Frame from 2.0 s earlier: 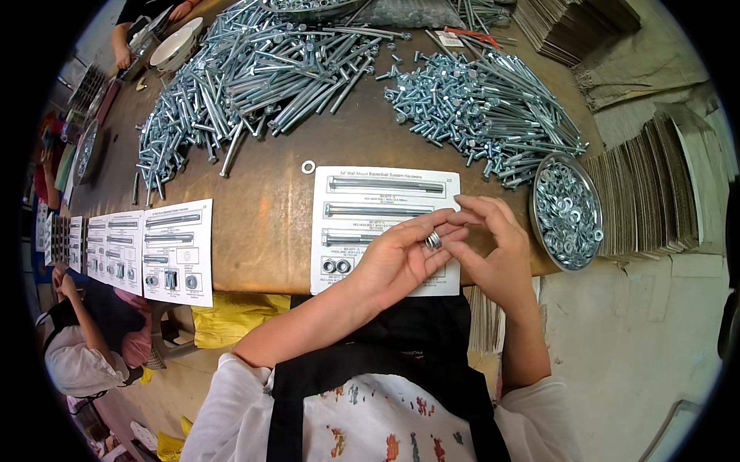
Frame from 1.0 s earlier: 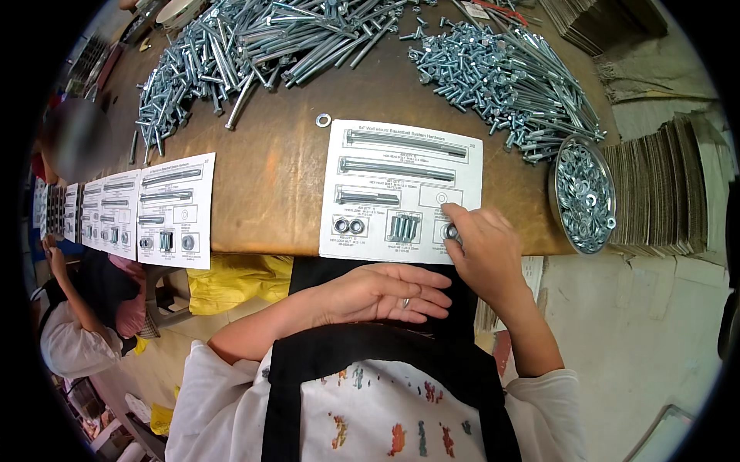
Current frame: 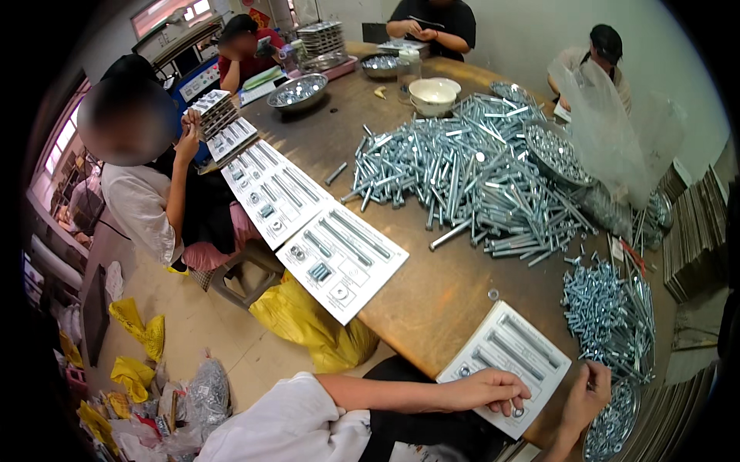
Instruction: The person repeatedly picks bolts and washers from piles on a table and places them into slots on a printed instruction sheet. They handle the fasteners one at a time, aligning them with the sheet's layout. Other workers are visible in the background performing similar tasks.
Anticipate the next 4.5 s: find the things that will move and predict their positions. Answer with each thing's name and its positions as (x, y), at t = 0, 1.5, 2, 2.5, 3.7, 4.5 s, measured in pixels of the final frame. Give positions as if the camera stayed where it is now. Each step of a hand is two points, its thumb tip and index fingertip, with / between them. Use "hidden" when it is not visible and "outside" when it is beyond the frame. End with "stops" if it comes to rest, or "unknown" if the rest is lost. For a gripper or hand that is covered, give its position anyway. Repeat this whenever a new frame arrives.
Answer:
steel bowl of small washers: (297, 92) (297, 92) (297, 92) (305, 91) (317, 117) (319, 114)
left hand: (517, 390)/(525, 398) (423, 322)/(429, 318) (334, 117)/(326, 107) (308, 108)/(308, 100) (341, 130)/(328, 124) (337, 132)/(330, 132)
right hand: (589, 372)/(591, 366) (502, 285)/(506, 279) (409, 261)/(422, 271) (409, 270)/(424, 278) (412, 262)/(426, 274) (406, 258)/(420, 270)

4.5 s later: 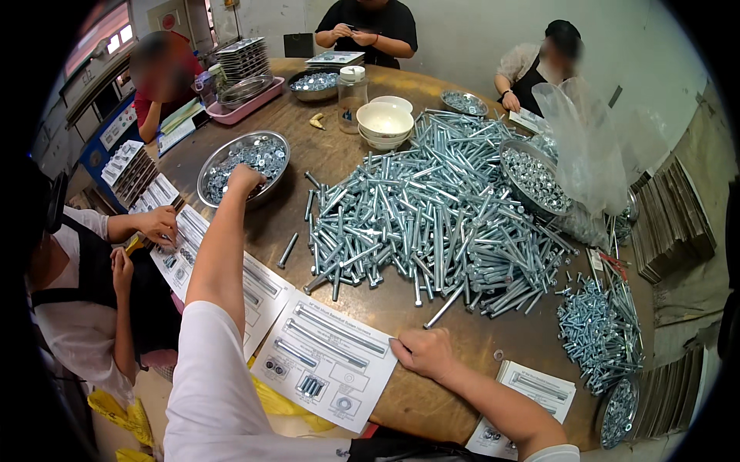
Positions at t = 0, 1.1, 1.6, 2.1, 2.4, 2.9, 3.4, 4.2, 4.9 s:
handful of small washers: hidden (249, 170) (243, 167) (368, 295) (499, 399) (539, 416) (540, 418) (535, 423) (529, 442)
stack of small washers: hidden hidden hidden hidden hidden hidden hidden (554, 418) (551, 436)
left hand: (265, 181)/(256, 181) (244, 157)/(246, 158) (231, 161)/(235, 149) (350, 155)/(354, 179) (500, 374)/(522, 372) (547, 399)/(559, 395) (548, 399)/(559, 395) (544, 405)/(555, 398) (541, 419)/(544, 425)
right hand: (392, 341)/(411, 349) (397, 339)/(414, 349) (398, 338)/(416, 348) (407, 323)/(417, 331) (555, 390)/(556, 392) (545, 425)/(561, 408) (547, 419)/(562, 405) (546, 420)/(564, 399) (541, 431)/(558, 410)

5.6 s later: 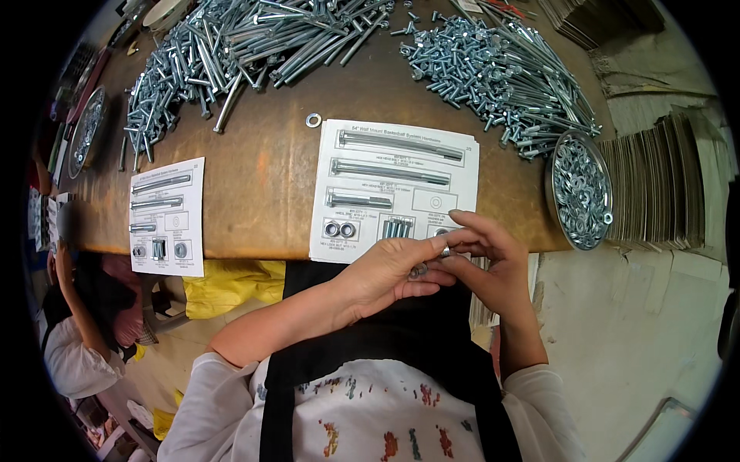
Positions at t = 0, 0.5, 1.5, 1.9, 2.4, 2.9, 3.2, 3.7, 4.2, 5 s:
handful of small washers: (419, 271) (412, 268) (403, 276) (394, 258) (413, 268) (411, 266) (412, 267) (404, 257) (415, 264) (397, 274)
stack of small washers: (445, 251) (442, 247) (427, 200) (420, 200) stops
stack of small washers: hidden hidden hidden hidden (439, 241) (438, 237) (447, 230) (437, 200) stops
left hand: (441, 238)/(455, 252) (435, 233)/(448, 247) (420, 235)/(439, 258) (405, 209)/(433, 237) (427, 221)/(450, 249) (424, 216)/(449, 248) (424, 220)/(449, 253) (405, 206)/(441, 235) (414, 209)/(450, 238) (431, 236)/(443, 249)
right hand: (443, 262)/(451, 215) (441, 257)/(447, 209) (432, 206)/(434, 178) (434, 207)/(433, 178) (433, 254)/(443, 201) (433, 247)/(447, 194) (445, 235)/(461, 186) (438, 207)/(433, 177) (430, 247)/(439, 198) (439, 254)/(453, 200)

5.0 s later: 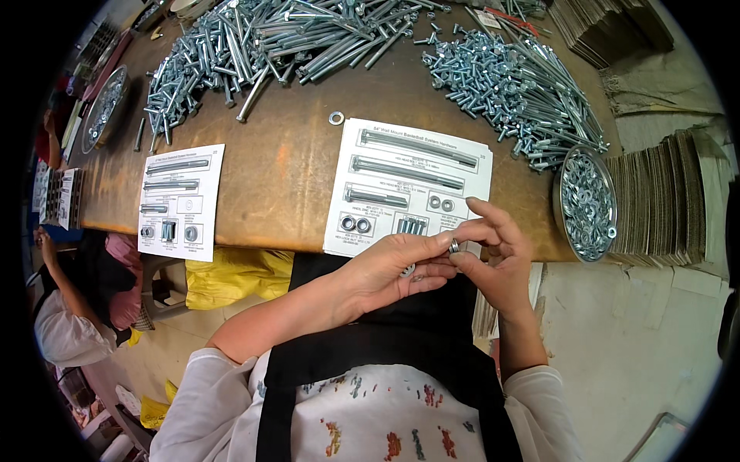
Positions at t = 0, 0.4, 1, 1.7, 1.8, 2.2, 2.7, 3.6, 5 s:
handful of small washers: (408, 270) (406, 270) (409, 267) (406, 276) (411, 279) (410, 277) (413, 283) (406, 230) (414, 236)
left hand: (445, 234)/(454, 249) (441, 234)/(450, 246) (430, 212)/(456, 236) (441, 238)/(453, 251) (443, 243)/(456, 255) (437, 242)/(452, 250) (453, 250)/(459, 264) (385, 177)/(441, 180) (401, 182)/(452, 185)
right hand: (450, 254)/(467, 201) (450, 254)/(462, 197) (456, 250)/(477, 202) (453, 258)/(474, 208) (449, 261)/(473, 210) (448, 262)/(471, 207) (452, 270)/(467, 224) (457, 228)/(466, 196) (421, 242)/(423, 202)

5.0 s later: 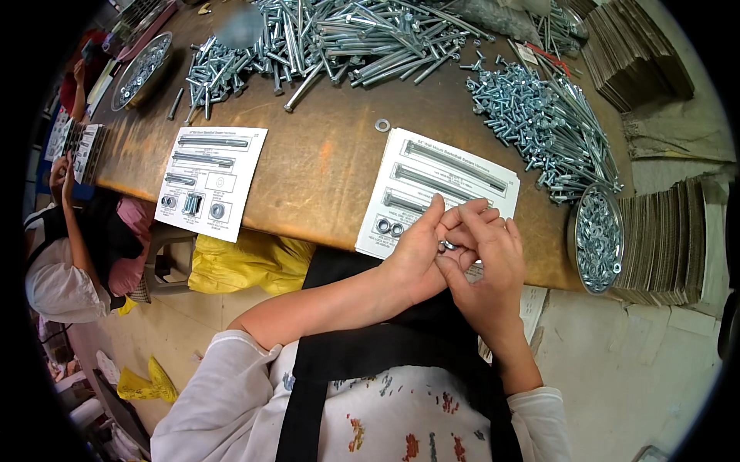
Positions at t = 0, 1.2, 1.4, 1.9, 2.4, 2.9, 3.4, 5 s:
stack of small washers: hidden (451, 166) (451, 165) (438, 158) (433, 99) (498, 151) hidden (501, 240)
left hand: (438, 194)/(482, 204) (167, 66)/(165, 62) (170, 62)/(167, 63) (161, 32)/(166, 32) (421, 101)/(432, 97) (479, 155)/(481, 153) (475, 165)/(489, 168) (496, 223)/(498, 256)
right hand: (451, 251)/(461, 214) (452, 177)/(460, 156) (450, 174)/(458, 155) (441, 169)/(445, 154) (439, 117)/(449, 79) (503, 164)/(520, 140) (491, 185)/(494, 168) (498, 246)/(516, 195)

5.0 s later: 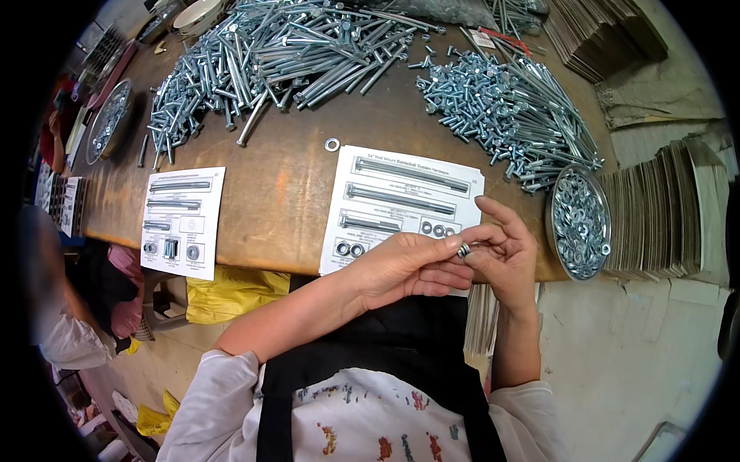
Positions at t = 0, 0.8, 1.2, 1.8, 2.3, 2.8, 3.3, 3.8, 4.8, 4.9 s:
printed hardware sheet with bolts: (401, 217) (401, 217) (401, 217) (401, 217) (401, 217) (401, 217) (402, 223) (326, 220) (169, 225) (169, 225)
stack of large washers: hidden hidden hidden (445, 263) (445, 263) (445, 263) (445, 270) (373, 263) (183, 254) (183, 254)
stack of small washers: (427, 228) (427, 228) (427, 228) (427, 228) (427, 228) (427, 228) (428, 233) (348, 227) (170, 228) (170, 228)
stack of small washers: (438, 230) (438, 230) (438, 230) (438, 230) (438, 230) (438, 230) (439, 237) (362, 228) (177, 229) (177, 229)
stack of small washers: (449, 232) (449, 232) (449, 232) (449, 232) (449, 232) (449, 232) (448, 238) (373, 230) (183, 229) (183, 229)
stack of small washers: (464, 249) (472, 267) (470, 268) (462, 233) (458, 234) (458, 234) (458, 241) (383, 231) (185, 229) (185, 229)
left hand: (454, 234)/(465, 264) (464, 252)/(472, 278) (462, 254)/(472, 278) (459, 306)/(466, 323) (444, 310)/(452, 326) (425, 313)/(429, 330) (321, 272)/(324, 269) (253, 267)/(253, 268) (123, 275)/(135, 280) (124, 267)/(137, 269)
right hand: (463, 255)/(477, 198) (470, 274)/(482, 224) (470, 274)/(481, 227) (464, 239)/(463, 219) (476, 250)/(474, 237) (492, 226)/(490, 209) (489, 191)/(487, 184) (415, 176)/(414, 168) (244, 129)/(241, 123) (250, 125)/(248, 122)

